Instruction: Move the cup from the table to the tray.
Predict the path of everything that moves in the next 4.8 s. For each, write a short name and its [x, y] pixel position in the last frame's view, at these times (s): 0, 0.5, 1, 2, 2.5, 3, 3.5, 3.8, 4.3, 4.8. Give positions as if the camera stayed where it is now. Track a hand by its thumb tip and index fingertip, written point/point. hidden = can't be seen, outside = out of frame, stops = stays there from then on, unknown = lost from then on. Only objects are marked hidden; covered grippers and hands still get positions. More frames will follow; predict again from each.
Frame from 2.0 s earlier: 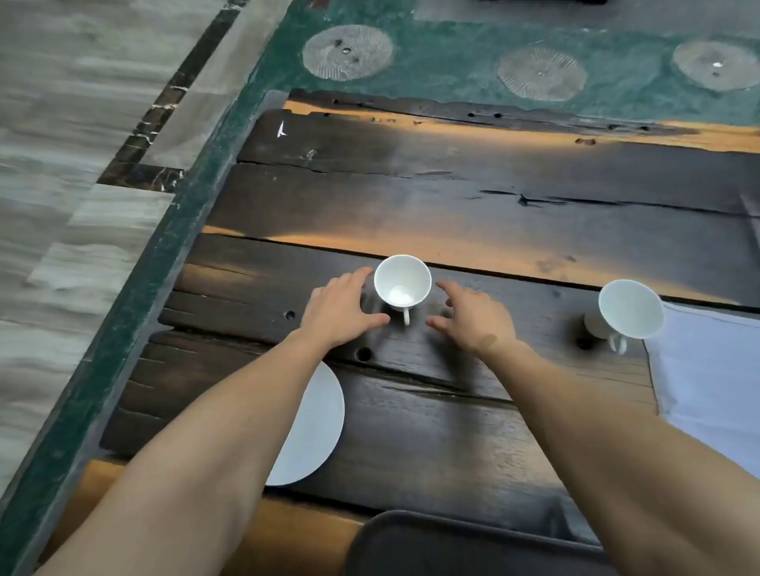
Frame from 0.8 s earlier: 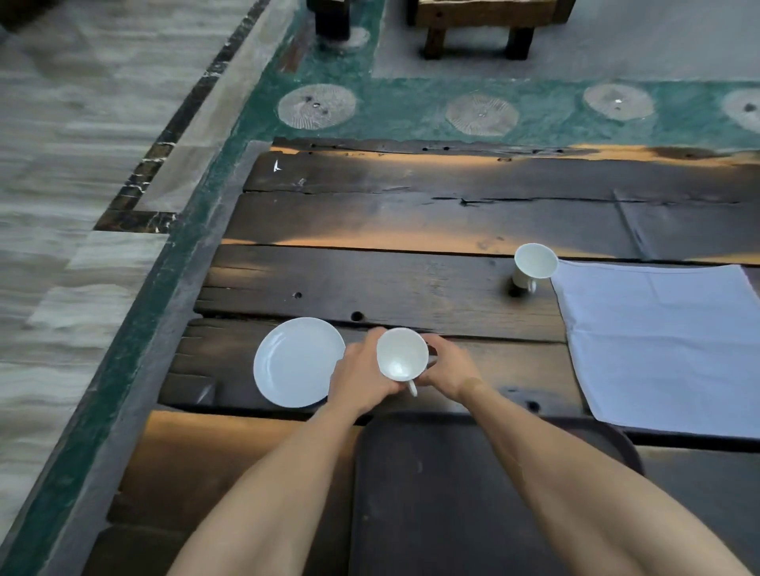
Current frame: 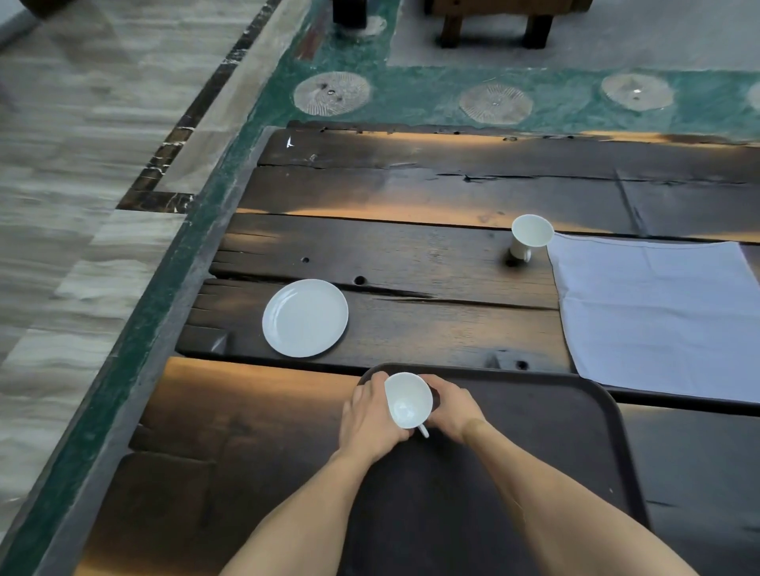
white cup with handle: [531, 235] [531, 235] [531, 235] [531, 235] [531, 235] [531, 235] [530, 235] [537, 239] [554, 290] [562, 375]
left hand: [413, 430]/[388, 386] [403, 439]/[384, 373] [382, 377]/[371, 315] [531, 321]/[506, 274] [521, 293]/[499, 256] [514, 268]/[495, 236] [528, 251]/[517, 221] [538, 258]/[521, 226] [569, 317]/[540, 279] [577, 409]/[548, 361]
right hand: [417, 416]/[411, 379] [435, 411]/[420, 375] [475, 381]/[488, 356] [610, 309]/[619, 286] [574, 292]/[582, 271] [548, 261]/[557, 241] [533, 252]/[545, 229] [538, 259]/[551, 234] [557, 316]/[568, 286] [572, 405]/[576, 367]

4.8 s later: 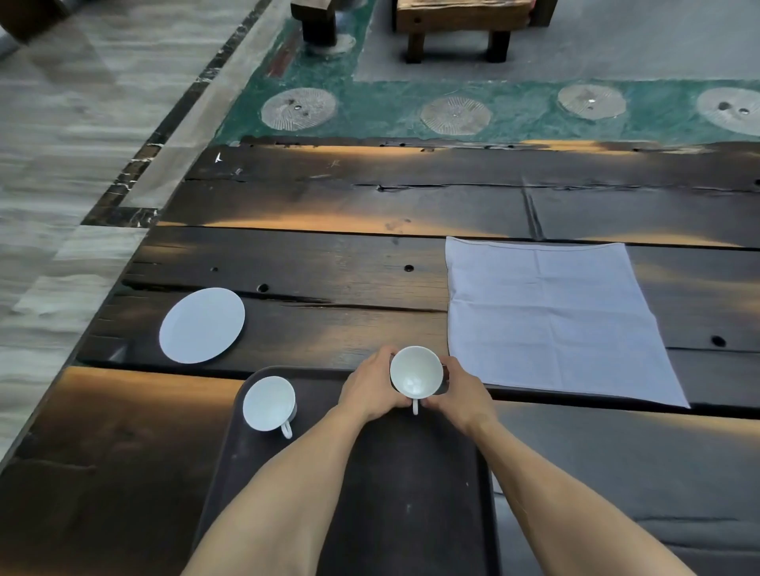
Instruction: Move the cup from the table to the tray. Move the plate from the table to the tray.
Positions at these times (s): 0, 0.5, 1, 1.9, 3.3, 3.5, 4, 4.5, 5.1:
white cup with handle: [417, 373] [410, 405] [409, 406] [415, 403] stops
white round plate: [202, 325] [202, 325] [202, 325] [202, 325] [202, 325] [202, 325] [201, 329] [191, 332] [200, 382]
left hand: [421, 405]/[403, 360] [411, 436]/[393, 391] [394, 437]/[384, 382] [261, 387]/[261, 372] [175, 337]/[169, 318] [176, 338]/[169, 315] [171, 348]/[171, 320] [160, 355]/[159, 323] [164, 416]/[163, 369]
right hand: [415, 401]/[429, 365] [408, 434]/[423, 392] [430, 436]/[425, 393] [306, 387]/[314, 374] [226, 333]/[241, 314] [232, 337]/[244, 316] [231, 341]/[240, 316] [226, 348]/[237, 315] [252, 404]/[260, 360]

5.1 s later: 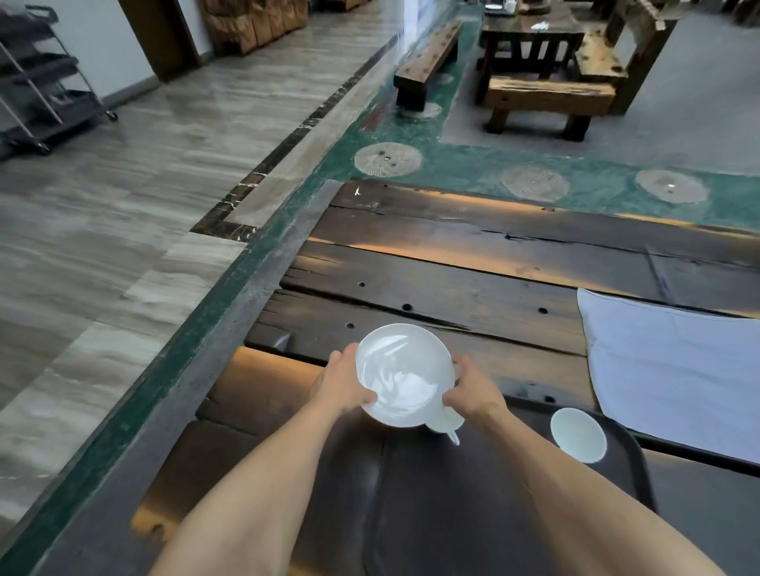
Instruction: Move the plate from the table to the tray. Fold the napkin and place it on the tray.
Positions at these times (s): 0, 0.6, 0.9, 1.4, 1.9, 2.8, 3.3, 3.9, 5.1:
white round plate: [405, 374] [437, 464] [432, 501] [433, 526] [436, 524] [438, 523] [424, 497] stops
left hand: [372, 398]/[365, 358] [406, 500]/[388, 441] [394, 530]/[382, 473] [394, 546]/[388, 494] [395, 535]/[391, 492] [386, 518]/[388, 506] [433, 524]/[422, 489] [547, 565]/[526, 527] [696, 497]/[665, 472]
right hand: [450, 402]/[448, 365] [499, 503]/[487, 457] [494, 544]/[487, 494] [490, 568]/[486, 521] [486, 561]/[487, 519] [493, 564]/[490, 518] [489, 548]/[490, 513] outside/[603, 561] outside

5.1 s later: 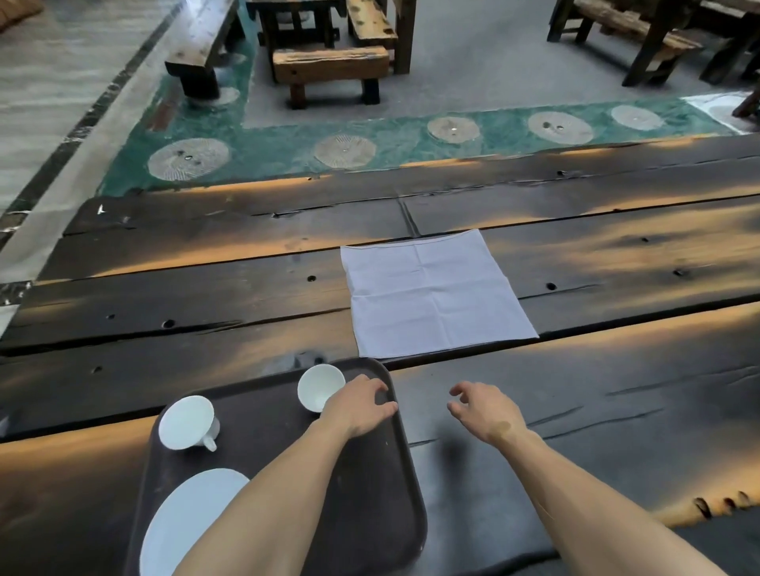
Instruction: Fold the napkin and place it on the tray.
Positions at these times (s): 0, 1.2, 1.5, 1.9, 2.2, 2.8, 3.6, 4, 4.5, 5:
white cloth napkin: [432, 293] [432, 293] [432, 293] [432, 293] [428, 291] [429, 280] [435, 284] [426, 309] [412, 306] [412, 306]
left hand: [395, 401]/[386, 388] [378, 309]/[369, 298] [363, 303]/[359, 292] [356, 298]/[355, 293] [353, 296]/[355, 299] [349, 285]/[353, 290] [333, 267]/[338, 265] [324, 287]/[328, 289] [321, 284]/[326, 285] [324, 291]/[316, 293]
right hand: [450, 396]/[452, 387] [467, 292]/[463, 284] [470, 283]/[462, 274] [478, 277]/[474, 279] [482, 278]/[479, 281] [498, 267]/[485, 266] [502, 249]/[512, 261] [482, 271]/[491, 276] [474, 262]/[473, 268] [433, 304]/[436, 289]

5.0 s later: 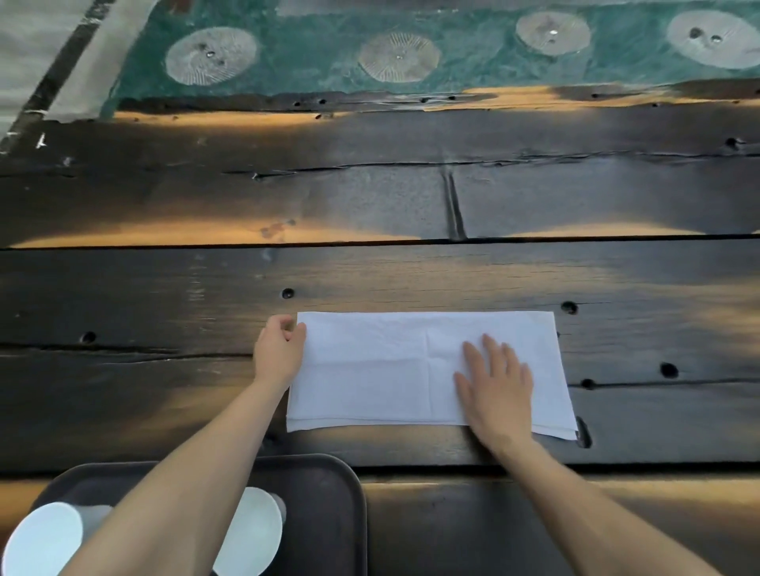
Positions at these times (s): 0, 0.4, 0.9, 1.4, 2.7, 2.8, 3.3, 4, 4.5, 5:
white cloth napkin: [427, 369] [427, 371] [429, 371] [463, 373] [495, 364] [497, 365] [492, 368] [495, 373] [502, 382] [505, 404]
left hand: [299, 324]/[290, 321] [297, 363]/[299, 363] [305, 346]/[306, 349] [344, 315]/[345, 308] [552, 349]/[547, 337] [528, 348]/[533, 338] [427, 354]/[419, 323] [436, 333]/[431, 314] [433, 337]/[436, 327] [433, 382]/[444, 377]
right hand: [461, 373]/[472, 344] [346, 440]/[362, 392] [325, 408]/[330, 398] [377, 391]/[392, 401] [572, 414]/[581, 440] [569, 413]/[582, 430] [545, 372]/[555, 328] [541, 334]/[536, 320] [576, 342]/[565, 340] [592, 401]/[567, 383]

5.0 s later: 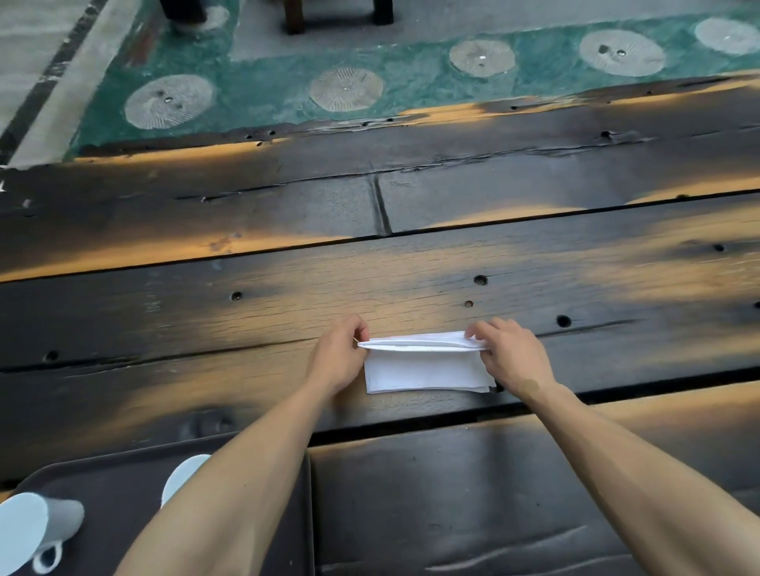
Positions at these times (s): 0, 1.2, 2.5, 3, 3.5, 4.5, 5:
white cloth napkin: [425, 362] [421, 363] [426, 364] [426, 364] [426, 366] [350, 471] outside
left hand: [361, 351]/[367, 344] [398, 351]/[399, 340] [411, 364]/[388, 325] [407, 367]/[383, 330] [389, 368]/[375, 341] [269, 468]/[269, 451] outside
right hand: [493, 349]/[472, 337] [445, 354]/[439, 332] [446, 361]/[463, 326] [451, 362]/[465, 329] [465, 362]/[470, 337] [408, 451]/[412, 442] outside/[316, 534]

